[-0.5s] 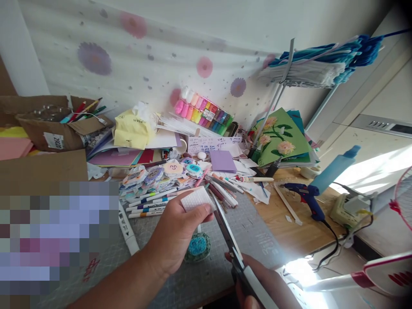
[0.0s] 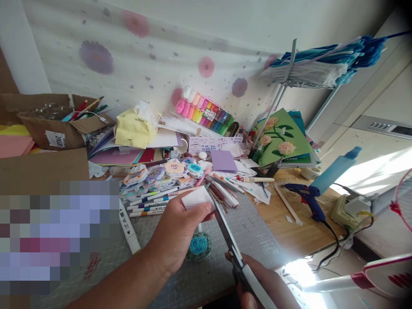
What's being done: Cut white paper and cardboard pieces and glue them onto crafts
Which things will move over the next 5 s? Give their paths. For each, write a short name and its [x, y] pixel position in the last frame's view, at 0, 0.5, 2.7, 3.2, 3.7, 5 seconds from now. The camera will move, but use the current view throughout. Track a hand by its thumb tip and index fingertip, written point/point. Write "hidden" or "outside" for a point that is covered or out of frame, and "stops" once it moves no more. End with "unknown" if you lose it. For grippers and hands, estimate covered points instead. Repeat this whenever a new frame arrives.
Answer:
large silver scissors: hidden hidden hidden hidden [259, 212] [255, 205]
small white paper square: [198, 199] [203, 199] [199, 192] [199, 191] [192, 186] [200, 191]
left hand: [213, 202]/[212, 198] [217, 203]/[213, 199] [207, 195]/[207, 189] [204, 194]/[204, 190] [199, 190]/[198, 191] [207, 198]/[205, 200]

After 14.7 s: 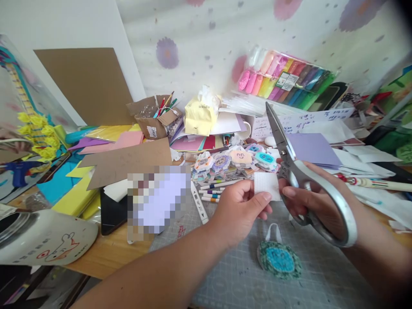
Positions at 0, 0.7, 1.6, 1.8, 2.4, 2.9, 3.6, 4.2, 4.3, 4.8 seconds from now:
large silver scissors: [290, 167] [289, 168] [293, 169] [294, 169] [291, 168] [290, 168] [305, 161] [307, 159] [307, 158] [294, 161]
small white paper square: [267, 186] [271, 189] [274, 189] [275, 189] [274, 189] [272, 189] [282, 179] [285, 179] [284, 180] [278, 186]
left hand: [272, 193]/[272, 198] [275, 200]/[274, 203] [280, 204]/[276, 201] [278, 202]/[278, 204] [287, 207]/[280, 201] [278, 198]/[277, 200] [149, 189]/[154, 182] [210, 239]/[221, 229] [254, 241]/[257, 225] [286, 190]/[275, 191]
right hand: [280, 192]/[285, 182] [275, 194]/[282, 184] [278, 188]/[284, 180] [279, 189]/[288, 186] [279, 190]/[283, 182] [279, 192]/[282, 180] [292, 182]/[292, 167] [295, 182]/[292, 164] [296, 183]/[293, 164] [287, 185]/[286, 172]

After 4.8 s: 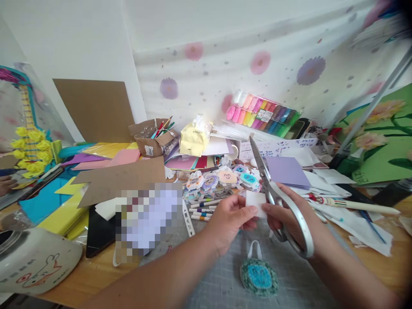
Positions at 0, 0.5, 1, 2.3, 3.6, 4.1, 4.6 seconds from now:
large silver scissors: [267, 183] [260, 186] [257, 186] [262, 183] [272, 185] [288, 222] [304, 272]
small white paper square: [256, 203] [254, 207] [255, 209] [261, 216] [250, 202] [242, 192] [231, 185]
left hand: [260, 207]/[254, 208] [257, 211]/[257, 213] [258, 213]/[257, 216] [264, 219]/[263, 221] [253, 204]/[253, 205] [244, 194]/[245, 192] [235, 189]/[231, 193]
right hand: [261, 203]/[263, 191] [257, 205]/[260, 190] [254, 206]/[258, 192] [259, 202]/[265, 201] [283, 196]/[275, 198] [314, 255]/[286, 235] outside/[289, 263]

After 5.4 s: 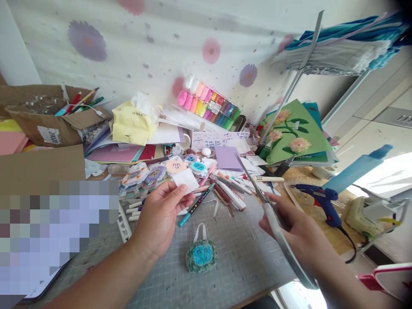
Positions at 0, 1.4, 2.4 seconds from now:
small white paper square: [186, 181] [188, 183] [194, 188]
thin white paper strip: [216, 207] [207, 193] [202, 214]
left hand: [189, 185]/[185, 189] [190, 186]/[189, 188] [196, 191]/[195, 194]
right hand: [259, 218]/[260, 196] [207, 203]/[213, 204] [272, 211]/[274, 199]

